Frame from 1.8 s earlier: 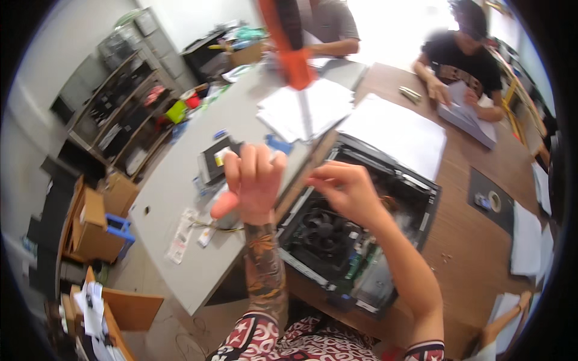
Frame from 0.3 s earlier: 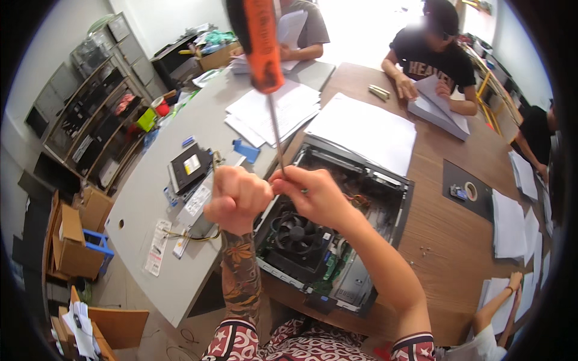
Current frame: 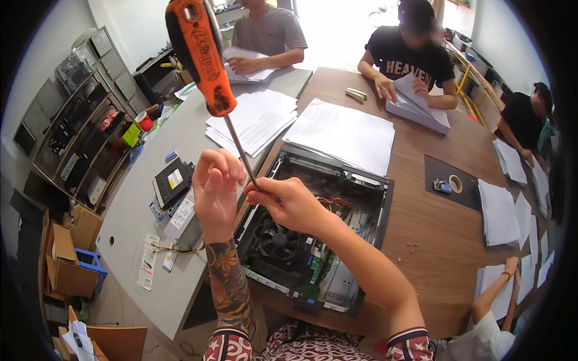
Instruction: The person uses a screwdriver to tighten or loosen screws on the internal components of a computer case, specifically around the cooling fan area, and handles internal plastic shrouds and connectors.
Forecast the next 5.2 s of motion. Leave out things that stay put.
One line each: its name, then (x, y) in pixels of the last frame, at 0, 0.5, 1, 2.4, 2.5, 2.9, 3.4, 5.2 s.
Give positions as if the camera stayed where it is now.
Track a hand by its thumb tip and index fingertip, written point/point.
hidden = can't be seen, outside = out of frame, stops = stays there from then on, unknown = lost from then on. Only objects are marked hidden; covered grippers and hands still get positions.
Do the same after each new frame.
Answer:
orange and black screwdriver: (220, 103) (214, 103) (219, 97) (216, 95) (226, 92) (215, 93) (205, 93) (279, 102)
left hand: (203, 167)/(226, 171) (249, 176)/(257, 174) (249, 173)/(260, 169) (245, 173)/(261, 162) (251, 174)/(264, 168) (256, 176)/(250, 158) (246, 173)/(249, 163) (265, 184)/(263, 175)
right hand: (251, 196)/(255, 195) (254, 204)/(253, 200) (253, 200)/(262, 198) (255, 202)/(258, 197) (255, 203)/(257, 198) (254, 201)/(257, 197) (255, 198)/(257, 184) (258, 209)/(258, 188)

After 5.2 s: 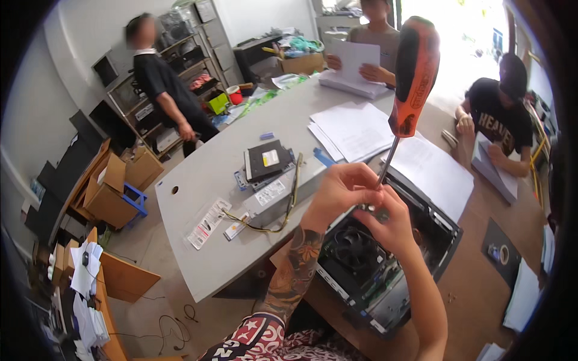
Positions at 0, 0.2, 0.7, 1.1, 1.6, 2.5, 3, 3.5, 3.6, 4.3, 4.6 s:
orange and black screwdriver: (404, 125) (393, 106) (363, 96) (339, 89) (343, 91) (360, 96) (378, 98) (349, 86) (352, 85) (353, 82) (369, 84)
left hand: (371, 192)/(371, 184) (378, 187)/(372, 179) (367, 182)/(374, 173) (363, 181)/(356, 158) (365, 180)/(360, 164) (367, 185)/(367, 165) (372, 187)/(377, 181) (373, 187)/(369, 171) (367, 180)/(372, 168) (351, 197)/(352, 184) outside
right hand: (355, 212)/(360, 193) (364, 206)/(369, 199) (356, 207)/(356, 200) (348, 208)/(352, 200) (351, 208)/(352, 198) (351, 207)/(355, 203) (357, 207)/(355, 197) (351, 206)/(358, 206) (353, 205)/(357, 205) (350, 202)/(355, 202) (353, 201)/(352, 199)

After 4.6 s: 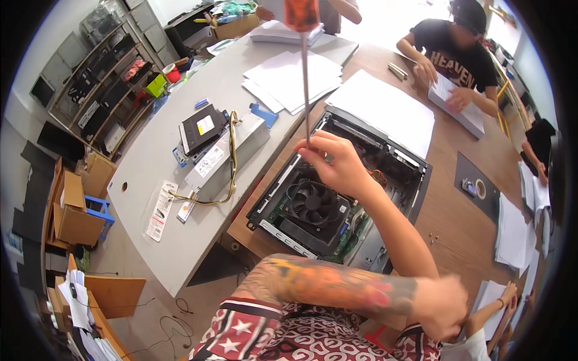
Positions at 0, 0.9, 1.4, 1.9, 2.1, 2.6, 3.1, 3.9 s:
orange and black screwdriver: (303, 23) (270, 35) (259, 43) (259, 50) (179, 48) (243, 25) (224, 24) (305, 33)
left hand: (439, 350)/(453, 335) outside outside outside/(440, 358) (392, 331)/(402, 290) (271, 115)/(280, 99) (269, 122)/(275, 102) (305, 138)/(320, 124)
right hand: (302, 153)/(301, 151) (298, 157)/(302, 158) (296, 160)/(301, 160) (299, 163)/(302, 162) (266, 165)/(267, 160) (292, 159)/(294, 153) (281, 157)/(285, 153) (308, 161)/(301, 156)

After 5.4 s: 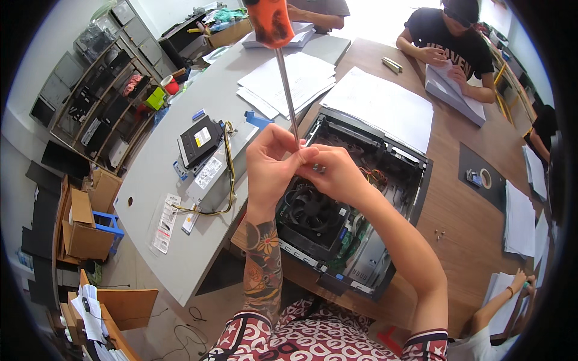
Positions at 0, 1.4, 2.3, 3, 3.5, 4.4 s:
orange and black screwdriver: (275, 37) (249, 50) (259, 34) (279, 65) (262, 73) (215, 110)
left hand: (310, 150)/(300, 138) (304, 149)/(287, 145) (303, 141)/(285, 142) (264, 180)/(279, 174) (264, 181)/(252, 183) (252, 194)/(239, 192)
right hand: (298, 171)/(294, 161) (297, 177)/(294, 170) (295, 173)/(295, 168) (283, 213)/(280, 208) (284, 212)/(279, 207) (278, 214)/(271, 207)

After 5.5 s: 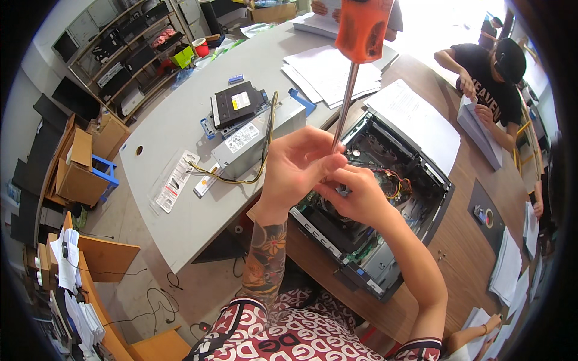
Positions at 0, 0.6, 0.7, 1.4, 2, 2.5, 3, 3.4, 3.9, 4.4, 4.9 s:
orange and black screwdriver: (359, 49) (355, 58) (349, 55) (303, 38) (363, 60) (389, 75) (377, 58) (364, 47) (357, 63) (348, 69) (365, 82)
left hand: (341, 160)/(337, 150) (331, 159)/(335, 128) (312, 113)/(329, 65) outside/(342, 9) (435, 40)/outside outside (449, 4)/outside (432, 47)/outside (437, 25)/outside (423, 12)/outside (459, 64)/outside

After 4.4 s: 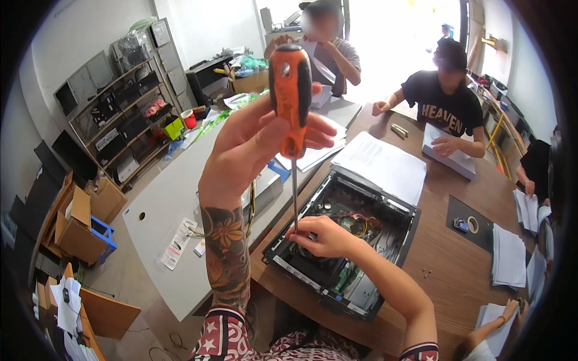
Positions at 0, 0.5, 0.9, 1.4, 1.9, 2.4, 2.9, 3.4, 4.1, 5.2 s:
orange and black screwdriver: (293, 146) (306, 152) (315, 156) (299, 148) (301, 138) (303, 129) (304, 126) (299, 140) (311, 139) (311, 137)
left hand: (292, 123)/(308, 90) (326, 137)/(309, 84) (317, 145)/(311, 89) (325, 161)/(313, 99) (337, 137)/(308, 101) (274, 158)/(307, 125) (298, 185)/(291, 153) (308, 183)/(290, 174) (266, 158)/(292, 133) (298, 217)/(290, 207)
right hand: (294, 239)/(291, 236) (296, 240)/(290, 238) (290, 242)/(291, 238) (285, 242)/(282, 233) (312, 160)/(306, 124) (331, 132)/(293, 123) (330, 120)/(290, 111) (326, 147)/(290, 124) (329, 148)/(294, 134) (298, 164)/(290, 162)

